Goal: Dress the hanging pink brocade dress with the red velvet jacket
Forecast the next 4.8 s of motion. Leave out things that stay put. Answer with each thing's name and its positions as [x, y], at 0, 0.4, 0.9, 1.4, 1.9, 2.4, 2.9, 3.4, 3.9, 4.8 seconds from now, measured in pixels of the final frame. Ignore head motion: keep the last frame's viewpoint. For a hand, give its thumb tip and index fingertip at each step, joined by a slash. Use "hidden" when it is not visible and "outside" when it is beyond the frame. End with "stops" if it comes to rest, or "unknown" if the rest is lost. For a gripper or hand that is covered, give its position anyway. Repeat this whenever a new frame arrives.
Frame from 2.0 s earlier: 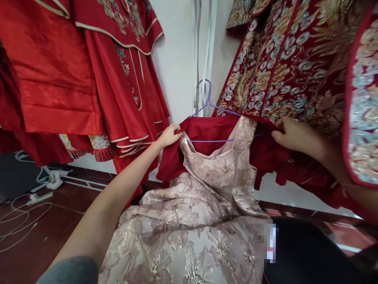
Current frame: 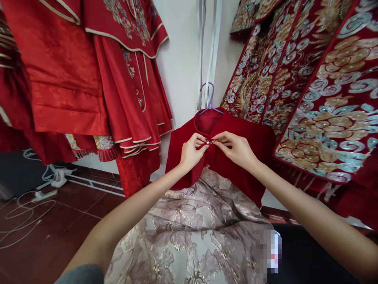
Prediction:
red velvet jacket: [220, 154] [218, 154] [218, 154] [219, 154] [224, 145] [224, 145] [221, 150] [220, 152] stops
left hand: [208, 146]/[205, 141] [209, 145]/[211, 142] stops
right hand: [216, 143]/[212, 140] [217, 142]/[212, 139] [216, 144]/[213, 139] [215, 144]/[213, 134] [212, 167]/[216, 149] [232, 168]/[232, 152] [218, 168]/[220, 168] [201, 169]/[202, 164] [197, 157]/[195, 155] [218, 176]/[216, 168]

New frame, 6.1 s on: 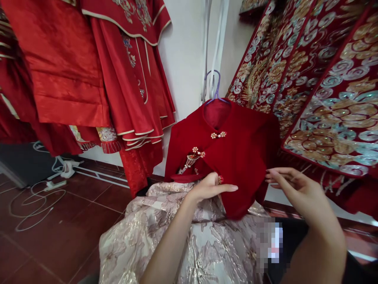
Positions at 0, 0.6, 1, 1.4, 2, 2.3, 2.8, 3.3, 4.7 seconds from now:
left hand: [239, 189]/[238, 184] [204, 162]/[205, 165] [207, 172]/[204, 165] [202, 172]/[196, 172] [204, 178]/[199, 171] [202, 176]/[199, 170] [200, 174]/[200, 171] [191, 167]/[192, 163] [201, 172]/[201, 172]
right hand: [271, 172]/[270, 172] [217, 178]/[218, 174] [210, 180]/[213, 180] [216, 172]/[216, 169] [208, 171]/[204, 169] [207, 172]/[203, 171] [205, 171]/[201, 170] [215, 166]/[212, 164] [207, 174]/[205, 172]

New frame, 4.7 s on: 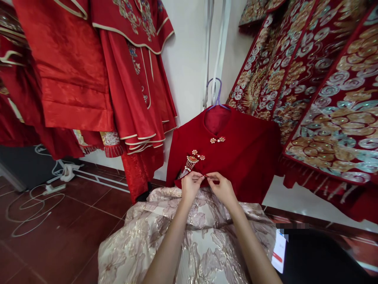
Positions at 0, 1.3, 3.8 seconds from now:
pink brocade dress: [202, 229] [202, 229] [209, 208]
red velvet jacket: [223, 153] [225, 153] [221, 127]
left hand: [203, 177]/[203, 176] [199, 156]/[200, 156] unknown
right hand: [209, 179]/[207, 176] [216, 180]/[222, 179] [251, 128]/[259, 128]

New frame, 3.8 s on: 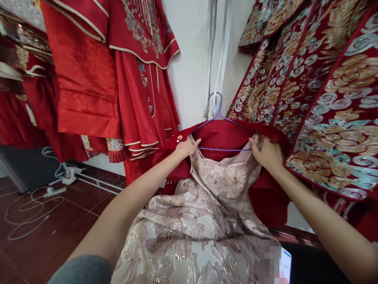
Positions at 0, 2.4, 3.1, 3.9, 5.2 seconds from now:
pink brocade dress: [208, 219] [211, 226] [214, 224] [208, 222] [207, 222]
red velvet jacket: [221, 138] [179, 180] stops
right hand: [250, 140]/[259, 140] [286, 177]/[287, 174] unknown

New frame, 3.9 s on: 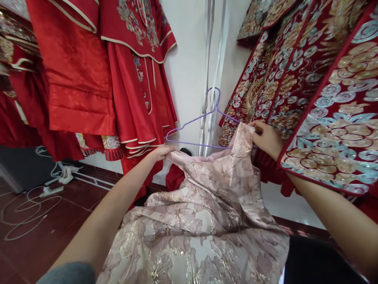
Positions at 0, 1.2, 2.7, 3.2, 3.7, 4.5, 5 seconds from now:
red velvet jacket: [174, 177] [174, 177] [176, 177] [178, 165] [183, 154] [218, 136] [217, 139]
left hand: [181, 149]/[179, 150] [187, 126]/[184, 131] [190, 163]/[192, 161] [181, 144]/[178, 148] [180, 130]/[180, 133] [192, 136]/[190, 136] [193, 138]/[192, 137]

